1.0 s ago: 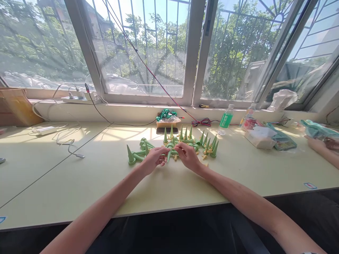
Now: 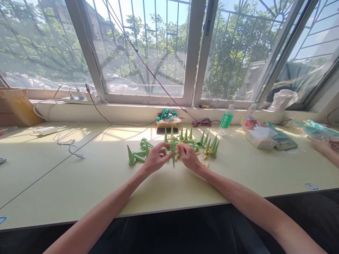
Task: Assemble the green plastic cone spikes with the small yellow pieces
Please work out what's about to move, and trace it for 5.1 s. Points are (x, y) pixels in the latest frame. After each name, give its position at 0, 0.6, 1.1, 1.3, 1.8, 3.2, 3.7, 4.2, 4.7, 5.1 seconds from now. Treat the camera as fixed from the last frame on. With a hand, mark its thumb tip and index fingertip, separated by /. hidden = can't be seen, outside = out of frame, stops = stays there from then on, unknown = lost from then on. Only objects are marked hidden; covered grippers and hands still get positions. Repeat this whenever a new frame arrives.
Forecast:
left hand: (175, 153)/(171, 149) (170, 143)/(173, 156) (171, 147)/(173, 153) (171, 147)/(172, 152) (173, 148)/(171, 152) (174, 147)/(173, 156) (174, 150)/(172, 155) (175, 153)/(173, 151) (171, 144)/(172, 154) (171, 147)/(172, 153)

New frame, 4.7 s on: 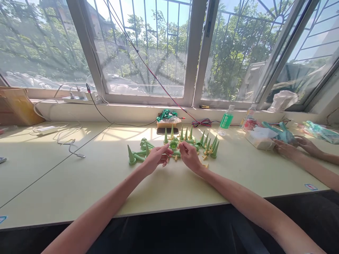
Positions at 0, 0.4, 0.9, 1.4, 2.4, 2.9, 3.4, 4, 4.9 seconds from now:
left hand: (171, 144)/(172, 154) (171, 147)/(172, 153) (173, 150)/(172, 155) (173, 151)/(172, 155) (173, 153)/(171, 151) (173, 147)/(171, 155) (173, 149)/(172, 156) (173, 150)/(171, 157) (175, 152)/(172, 157)

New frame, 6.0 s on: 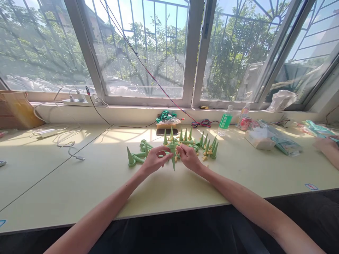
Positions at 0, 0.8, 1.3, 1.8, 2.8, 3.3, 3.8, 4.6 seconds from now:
left hand: (174, 155)/(172, 154) (170, 146)/(173, 155) (171, 148)/(172, 154) (173, 153)/(173, 152) (173, 157)/(176, 150) (171, 151)/(172, 148) (174, 151)/(171, 157) (174, 156)/(173, 156)

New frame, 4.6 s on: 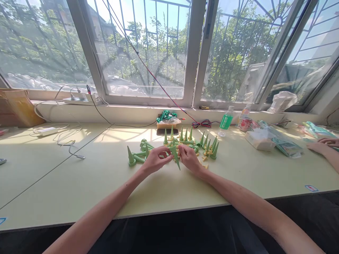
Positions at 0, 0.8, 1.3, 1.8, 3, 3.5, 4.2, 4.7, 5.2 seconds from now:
left hand: (174, 156)/(173, 156) (173, 154)/(173, 149) (174, 150)/(171, 157) (174, 151)/(173, 155) (173, 158)/(177, 153) (171, 159)/(175, 156) (171, 160)/(176, 154) (173, 149)/(171, 156) (175, 153)/(176, 154)

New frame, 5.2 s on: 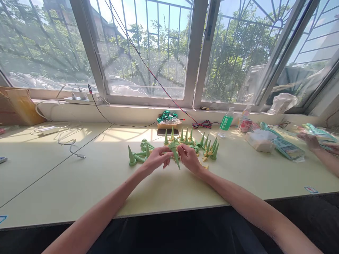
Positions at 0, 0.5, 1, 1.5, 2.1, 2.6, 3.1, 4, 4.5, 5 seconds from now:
left hand: (175, 153)/(176, 154) (174, 155)/(173, 158) (173, 159)/(171, 160) (174, 155)/(174, 152) (174, 149)/(172, 154) (174, 153)/(177, 152) (173, 157)/(176, 152) (172, 155)/(177, 148) (176, 151)/(176, 154) (175, 153)/(176, 154)

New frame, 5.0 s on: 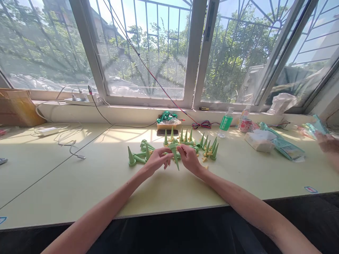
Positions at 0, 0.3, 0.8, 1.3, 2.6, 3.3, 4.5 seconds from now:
green plastic cone spike with yellow piece: (175, 154) (175, 155) (175, 154) (175, 151) (171, 157) stops
left hand: (175, 154)/(176, 154) (175, 156)/(175, 156) (174, 159)/(174, 158) (174, 153)/(175, 149) (173, 152)/(172, 148) (173, 153)/(173, 149) (173, 154)/(175, 149)
right hand: (178, 147)/(182, 155) (178, 147)/(183, 156) (180, 146)/(182, 157) (180, 143)/(181, 155) (173, 151)/(178, 160) (172, 153)/(178, 160) (174, 150)/(175, 160)

